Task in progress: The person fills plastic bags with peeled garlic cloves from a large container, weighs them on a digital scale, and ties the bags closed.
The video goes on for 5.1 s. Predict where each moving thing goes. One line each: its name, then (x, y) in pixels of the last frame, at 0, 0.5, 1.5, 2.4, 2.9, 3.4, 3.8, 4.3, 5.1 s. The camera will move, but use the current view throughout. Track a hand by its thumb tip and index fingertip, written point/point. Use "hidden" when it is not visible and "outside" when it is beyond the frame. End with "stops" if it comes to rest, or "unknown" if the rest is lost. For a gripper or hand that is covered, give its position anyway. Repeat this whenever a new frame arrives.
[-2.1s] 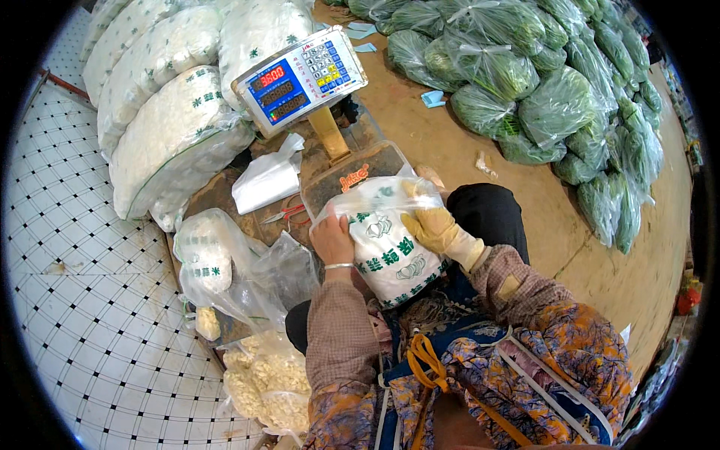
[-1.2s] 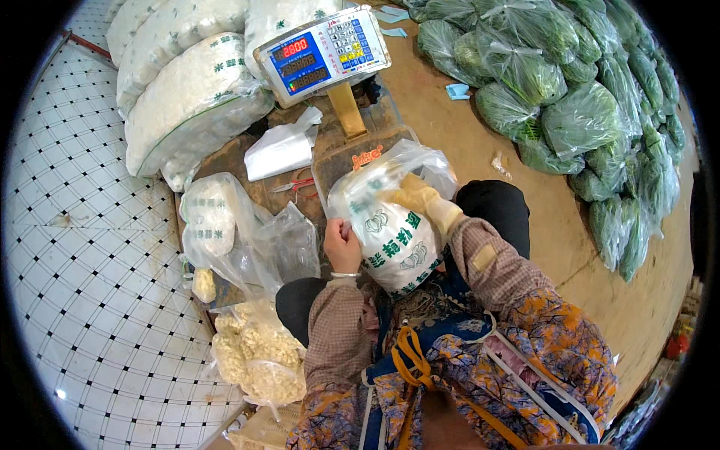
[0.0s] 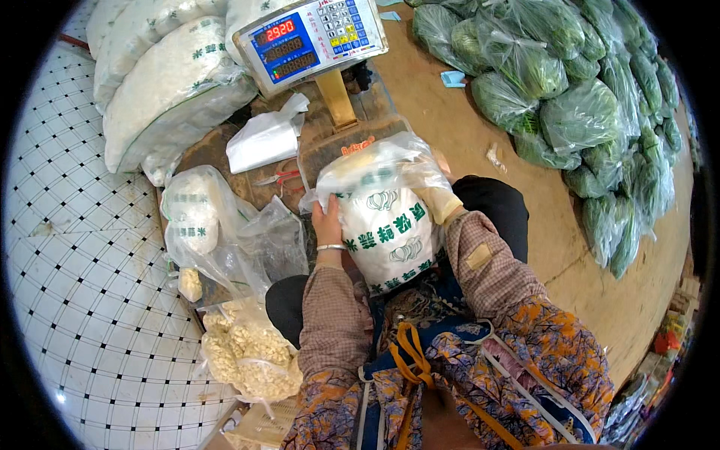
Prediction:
white garlic sack with green print: (385, 228) (389, 227) (391, 223) (389, 219) (404, 210) (410, 206) (394, 213) (382, 211) (293, 262)
clear plastic bag of peeled garlic: (380, 166) (379, 167) (391, 146) (378, 160) stops
left hand: (332, 194)/(335, 195) (329, 196)/(331, 193) (355, 181)/(353, 177) (351, 217)/(334, 211) (365, 205)/(370, 208) (373, 195)/(378, 186) (370, 209)/(366, 199) (346, 229)/(345, 216) (226, 313)/(222, 291)
right hand: (410, 160)/(402, 154) (404, 158)/(402, 147) (374, 157)/(367, 162) (402, 184)/(405, 163) (418, 180)/(425, 180) (435, 176)/(438, 177) (422, 201)/(418, 195) (408, 196)/(417, 189) (339, 262)/(333, 240)

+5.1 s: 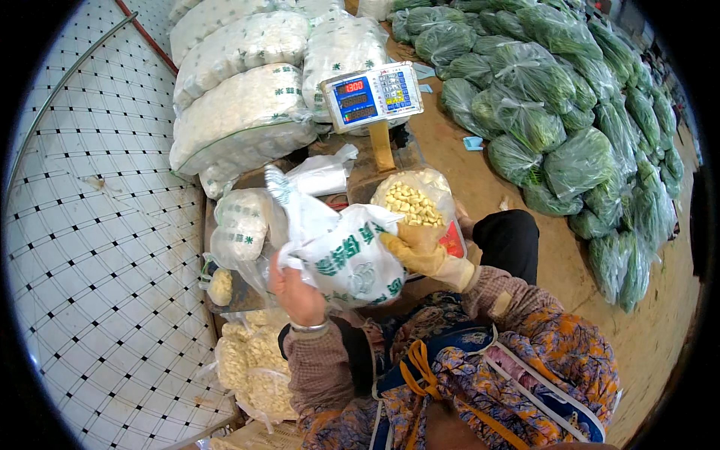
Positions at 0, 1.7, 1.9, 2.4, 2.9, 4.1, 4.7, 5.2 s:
white garlic sack with green print: (343, 250) (293, 271) (292, 272) stops
thin clear plastic bag: hidden (320, 177) (301, 182) (326, 249) (340, 263) (387, 281) (309, 239) (301, 231)
left hand: (292, 258)/(294, 241) (307, 236)/(300, 232) (310, 232)/(304, 232) (302, 240)/(314, 231) (335, 264)/(330, 249) (334, 296)/(336, 286) (273, 217)/(250, 200) (325, 233)/(324, 233)
right hand: (383, 241)/(379, 232) (324, 184)/(331, 183) (307, 175)/(313, 175) (370, 221)/(364, 225) (378, 239)/(365, 245) (428, 263)/(422, 254) (344, 225)/(345, 213) (339, 228)/(338, 212)

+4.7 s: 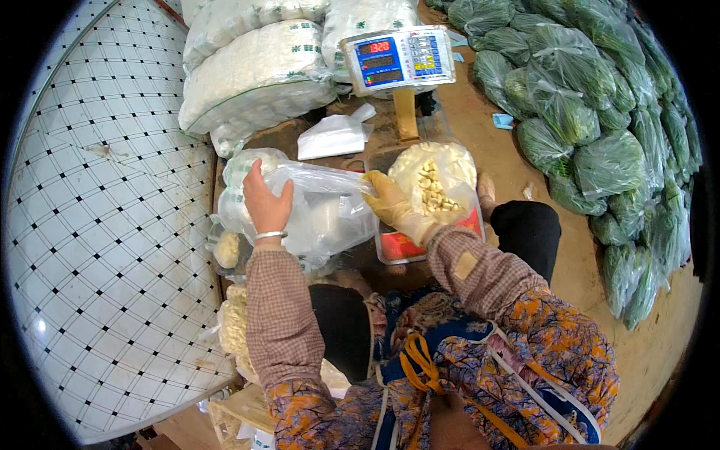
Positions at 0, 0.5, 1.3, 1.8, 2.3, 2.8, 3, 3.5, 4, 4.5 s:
thin clear plastic bag: (324, 205) (316, 193) (326, 190) stops
handful of peeled garlic cloves: hidden hidden hidden (441, 179) (453, 177) (321, 195) (315, 194) (322, 190) stops
left hand: (286, 181)/(262, 162) (342, 198)/(341, 199) (425, 187)/(417, 181) (433, 179)/(430, 178) (448, 179)/(448, 171) (314, 197)/(315, 189) (309, 197)/(310, 196) (298, 201)/(308, 195) (282, 177)/(289, 168) (441, 178)/(449, 178)
right hand: (362, 194)/(365, 181) (357, 196)/(357, 179) (448, 186)/(452, 172) (437, 178)/(442, 170) (460, 172)/(458, 163) (319, 186)/(317, 179) (306, 184)/(307, 185) (335, 171)/(332, 173) (312, 179)/(315, 158) (463, 178)/(459, 169)

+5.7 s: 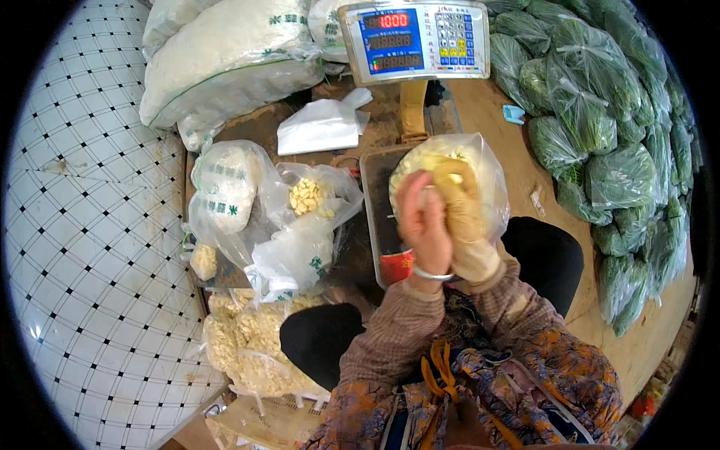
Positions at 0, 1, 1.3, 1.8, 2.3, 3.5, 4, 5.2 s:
clear plastic bag of peeled garlic: (452, 182) (452, 182) (450, 195) (459, 241) (435, 271) (436, 263) (436, 252) (441, 251)
left hand: (432, 194)/(430, 177) (340, 189)/(333, 189) (422, 225)/(413, 220) (399, 225)/(377, 185) (427, 245)/(429, 241) (433, 237)/(426, 234) (405, 239)/(413, 246) (442, 242)/(435, 247)
right hand: (440, 180)/(437, 172) (394, 202)/(397, 158) (500, 208)/(511, 187) (541, 219)/(538, 207) (443, 259)/(438, 239) (438, 245)/(425, 223) (466, 194)/(453, 195) (443, 225)/(437, 225)

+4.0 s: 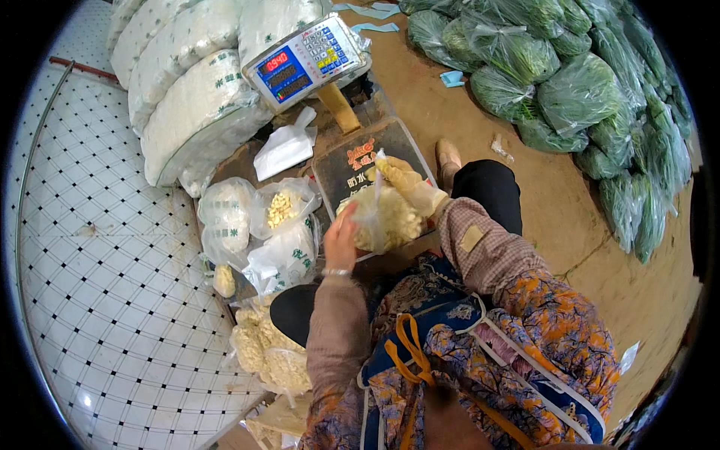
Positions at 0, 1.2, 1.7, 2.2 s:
clear plastic bag of peeled garlic: (382, 219) (389, 218) (376, 215) (282, 306)
left hand: (342, 214)/(354, 218) (376, 208)/(376, 214) (354, 242)/(351, 242) (268, 277)/(276, 278)
right hand: (385, 162)/(377, 167) (380, 195)/(377, 197) (394, 175)/(398, 176) (384, 160)/(371, 148)

